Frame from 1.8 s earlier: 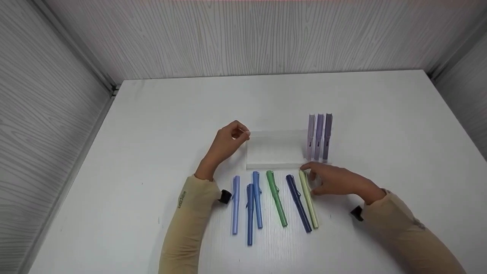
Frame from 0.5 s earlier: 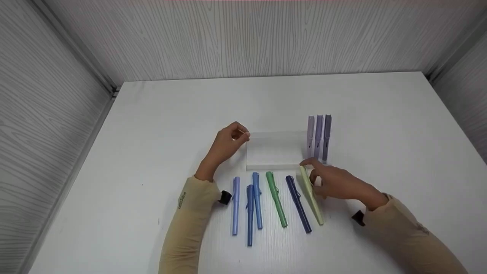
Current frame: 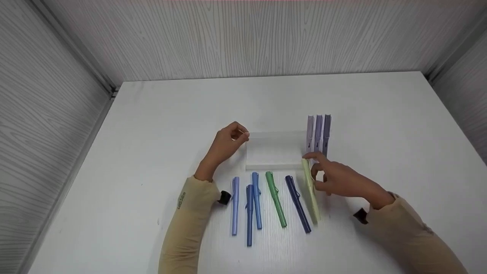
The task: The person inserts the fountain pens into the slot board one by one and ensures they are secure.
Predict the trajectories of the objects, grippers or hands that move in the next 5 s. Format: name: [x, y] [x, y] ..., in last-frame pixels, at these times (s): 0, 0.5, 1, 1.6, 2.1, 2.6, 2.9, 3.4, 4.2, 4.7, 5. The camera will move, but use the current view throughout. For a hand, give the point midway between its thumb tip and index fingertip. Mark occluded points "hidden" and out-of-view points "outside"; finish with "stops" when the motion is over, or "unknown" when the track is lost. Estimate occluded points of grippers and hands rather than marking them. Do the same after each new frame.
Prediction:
pale yellow-green fountain pen: [311, 190] [313, 180] [311, 167] [310, 154] [312, 144] [309, 141] [307, 140] [305, 139] [303, 142] stops
right hand: [304, 168] [307, 157] [310, 147] [312, 137] [314, 131] [311, 129] [309, 128] [307, 129] [303, 130] stops

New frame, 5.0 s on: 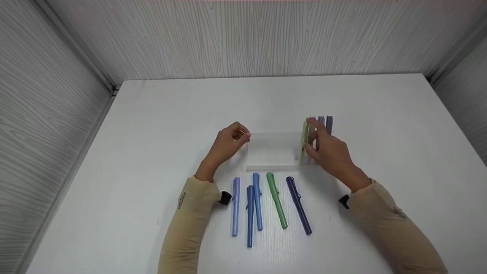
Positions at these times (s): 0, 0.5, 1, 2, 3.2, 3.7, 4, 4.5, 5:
right hand: [303, 129] [302, 128] [302, 128] [292, 159] [292, 185] [290, 185] [290, 185] [292, 182] [295, 178]

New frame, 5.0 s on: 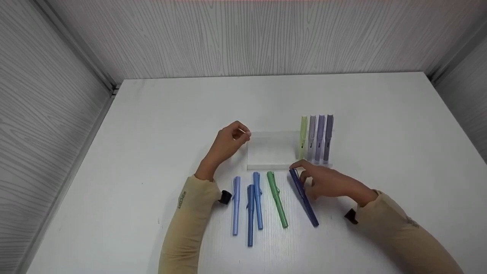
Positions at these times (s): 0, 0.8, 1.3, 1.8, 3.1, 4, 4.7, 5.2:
navy fountain pen: [304, 197] [302, 184] [301, 172] [300, 159] [298, 141] [296, 142] stops
right hand: [295, 177] [295, 163] [297, 153] [300, 143] [300, 128] [296, 128] [293, 128] [292, 126]

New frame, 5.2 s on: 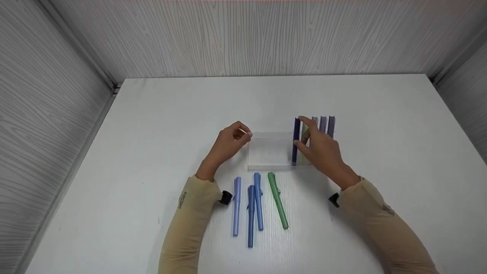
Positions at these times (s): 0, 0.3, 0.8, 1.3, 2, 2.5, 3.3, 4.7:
green fountain pen: [279, 200] [279, 200] [279, 200] [279, 200] [279, 200] [279, 200] [278, 199] [281, 189]
right hand: [294, 127] [294, 128] [288, 144] [278, 162] [273, 176] [273, 180] [271, 179] [273, 167]

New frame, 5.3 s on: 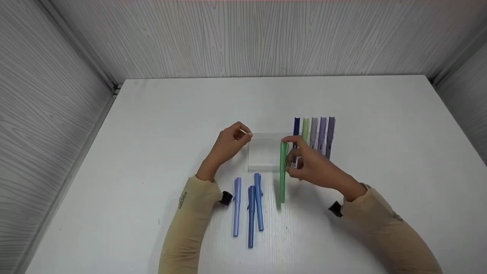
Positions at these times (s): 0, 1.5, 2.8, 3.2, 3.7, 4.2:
green fountain pen: [283, 172] [289, 142] stops
right hand: [281, 152] [289, 129] [286, 128] [285, 127] [284, 132] [273, 150]

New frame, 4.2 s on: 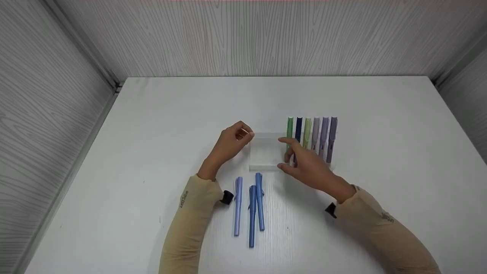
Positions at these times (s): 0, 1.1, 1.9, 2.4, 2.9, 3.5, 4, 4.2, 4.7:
medium blue fountain pen: [260, 202] [260, 202] [260, 202] [259, 201] [263, 201] [270, 198] [271, 187] [272, 180] [276, 168]
right hand: [275, 150] [259, 180] [258, 181] [257, 181] [258, 180] [262, 177] [266, 165] [269, 159] [275, 149]

